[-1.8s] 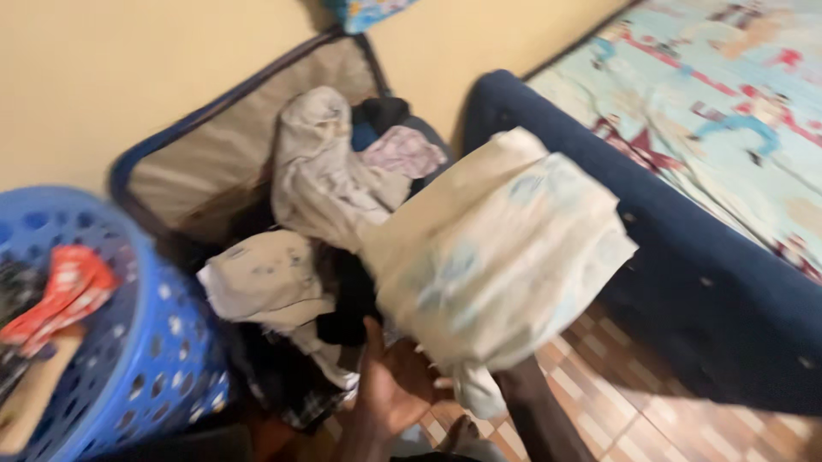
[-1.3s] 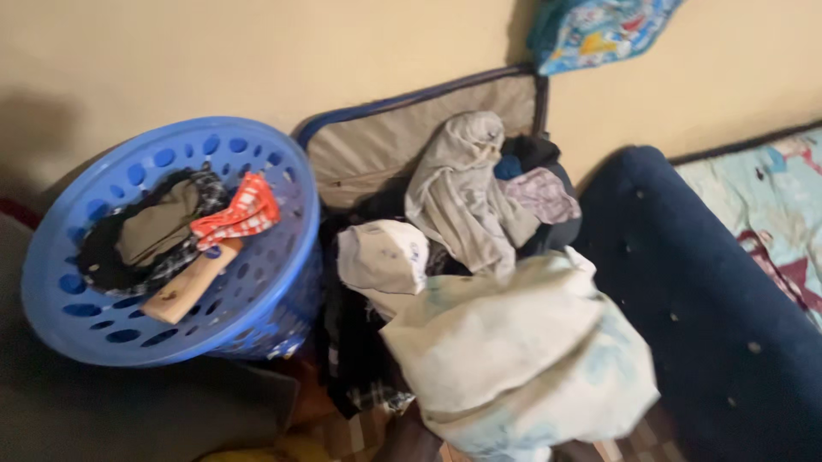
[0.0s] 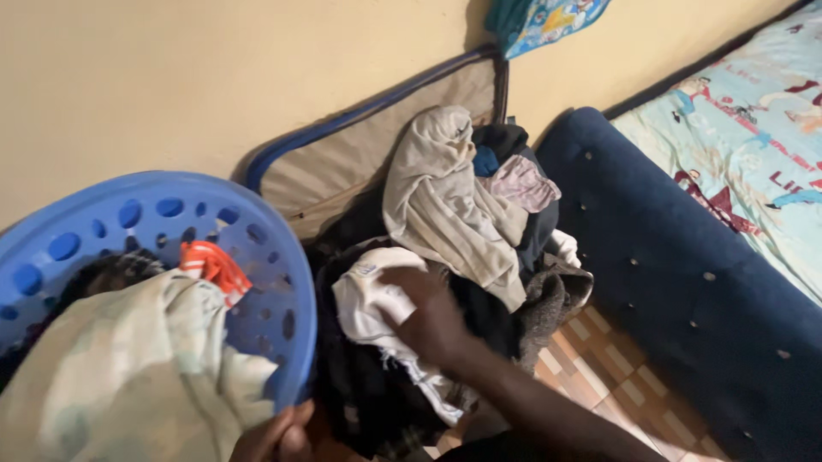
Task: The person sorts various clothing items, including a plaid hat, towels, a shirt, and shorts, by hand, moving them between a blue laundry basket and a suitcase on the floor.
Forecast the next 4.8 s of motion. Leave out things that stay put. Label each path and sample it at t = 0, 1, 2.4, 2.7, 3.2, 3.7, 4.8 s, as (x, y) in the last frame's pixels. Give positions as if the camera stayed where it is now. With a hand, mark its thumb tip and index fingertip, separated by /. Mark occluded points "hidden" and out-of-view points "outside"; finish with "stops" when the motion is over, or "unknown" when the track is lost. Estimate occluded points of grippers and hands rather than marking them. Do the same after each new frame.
light beige shirt: (443, 205) (548, 258) (705, 345) (693, 353) (727, 361) (753, 395) (703, 363)
left hand: (309, 400)/(301, 392) (606, 260)/(585, 244) (790, 357)/(779, 343) (766, 403)/(758, 363) (751, 356)/(763, 324) outside (650, 403)/(652, 367)
right hand: (381, 311)/(379, 283) (626, 229)/(582, 245) outside/(819, 358) outside outside outside outside

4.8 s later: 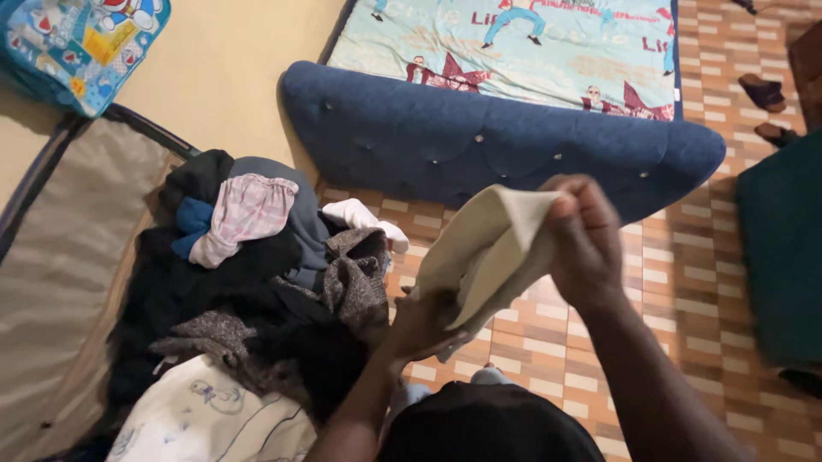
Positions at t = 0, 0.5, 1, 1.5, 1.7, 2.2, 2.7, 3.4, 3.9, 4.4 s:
light beige shirt: (485, 263) (591, 230) (530, 260) (555, 286) (532, 284) (476, 210) (494, 277) (506, 246) (419, 199) (481, 231)
left hand: (464, 338)/(454, 300) (434, 349)/(434, 333) (380, 233)/(367, 222) (373, 227)/(376, 234) (384, 237)/(404, 243) (493, 262)/(520, 234) (427, 270)/(428, 254) (508, 242)/(487, 205) (468, 237)/(458, 210) (413, 238)/(419, 227)
right hand: (563, 202)/(550, 205) (732, 135)/(718, 139) (736, 231)/(743, 223) (771, 246)/(743, 244) (681, 235)/(659, 241) (519, 244)/(503, 236) (578, 204)/(553, 209) (505, 219)/(518, 171) (530, 259)/(535, 175) (521, 234)/(525, 202)

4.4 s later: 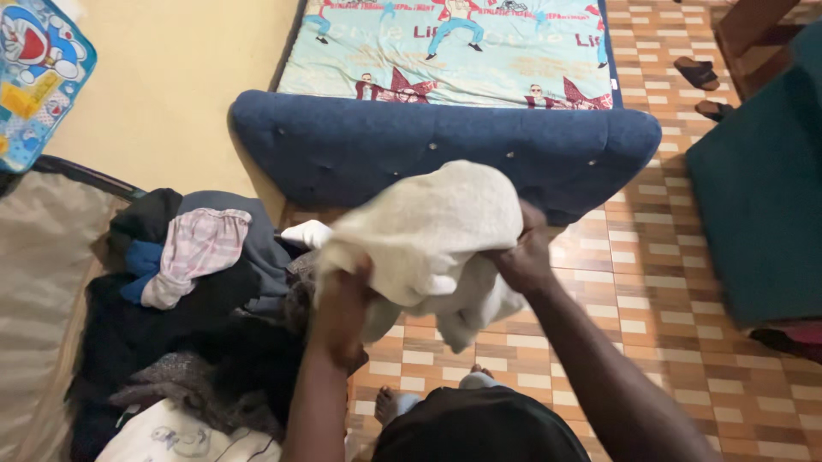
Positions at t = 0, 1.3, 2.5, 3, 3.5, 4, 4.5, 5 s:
light beige shirt: (430, 244) (482, 269) (484, 279) (154, 367) outside outside outside outside
left hand: (363, 260)/(373, 246) (466, 274)/(439, 241) (401, 351)/(390, 336) outside outside outside outside outside
right hand: (468, 242)/(469, 212) (479, 248)/(445, 250) (433, 253)/(420, 241) (193, 406)/(149, 367) outside outside (136, 461)/(145, 439) (270, 354)/(271, 347)

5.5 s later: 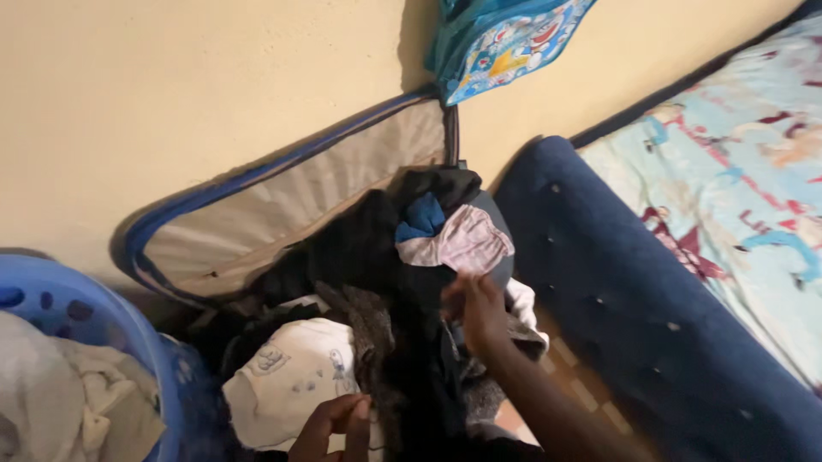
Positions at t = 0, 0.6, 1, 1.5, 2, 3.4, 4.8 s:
pink plaid shorts: (462, 243) (481, 278) (468, 358) (463, 411) outside outside outside
left hand: (361, 407)/(356, 402) (409, 385)/(402, 376) (434, 403)/(414, 339) (469, 414)/(467, 395) outside outside/(576, 444) (528, 442)/(518, 419)
right hand: (464, 276)/(456, 286) (502, 289)/(499, 254) (511, 392)/(487, 346) outside/(567, 461) outside outside outside

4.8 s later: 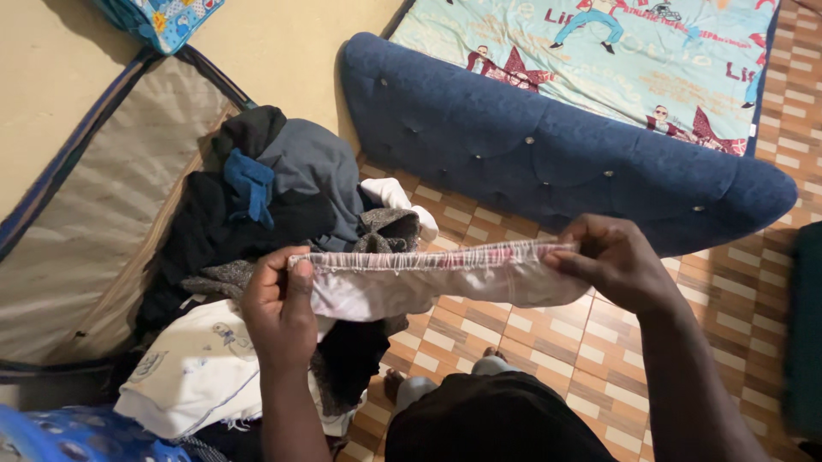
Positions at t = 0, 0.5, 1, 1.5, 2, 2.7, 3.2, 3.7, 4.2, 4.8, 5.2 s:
pink plaid shorts: (434, 278) (443, 259) (466, 260) (471, 267) (435, 242) (411, 292) (423, 293) outside outside outside outside
left hand: (306, 264)/(305, 255) (352, 247)/(359, 247) (438, 278)/(419, 243) (445, 280)/(431, 264) (456, 267)/(457, 245) (427, 281)/(394, 243) (406, 349)/(366, 302) outside outside outside (169, 446)/(152, 417)
right hand: (554, 259)/(556, 249) (525, 214)/(509, 216) (494, 237)/(472, 233) (493, 235)/(492, 229) (471, 248)/(459, 240) (462, 296)/(426, 313) (430, 303)/(411, 302) outside outside outside (228, 411)/(233, 397)

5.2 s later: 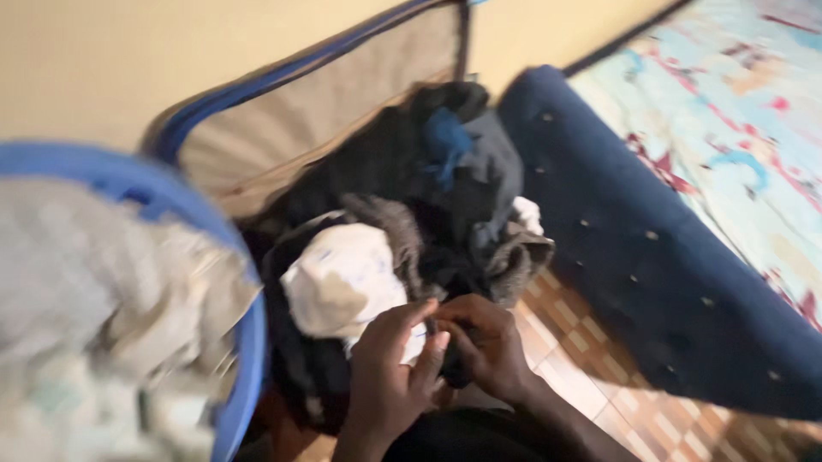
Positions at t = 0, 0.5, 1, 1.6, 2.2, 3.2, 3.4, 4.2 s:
small blue sock: (446, 142) (446, 142) (450, 138) (411, 216) (441, 220) outside outside hidden
left hand: (443, 335)/(431, 303) (487, 278)/(476, 261) (435, 256)/(419, 255) (431, 228)/(417, 216) (433, 271)/(393, 223) outside outside (350, 312)/(335, 293)
right hand: (443, 329)/(441, 320) (486, 256)/(478, 251) (444, 153)/(457, 150) (451, 242)/(427, 175) (471, 214)/(477, 199) outside/(57, 406) outside (360, 332)/(352, 330)

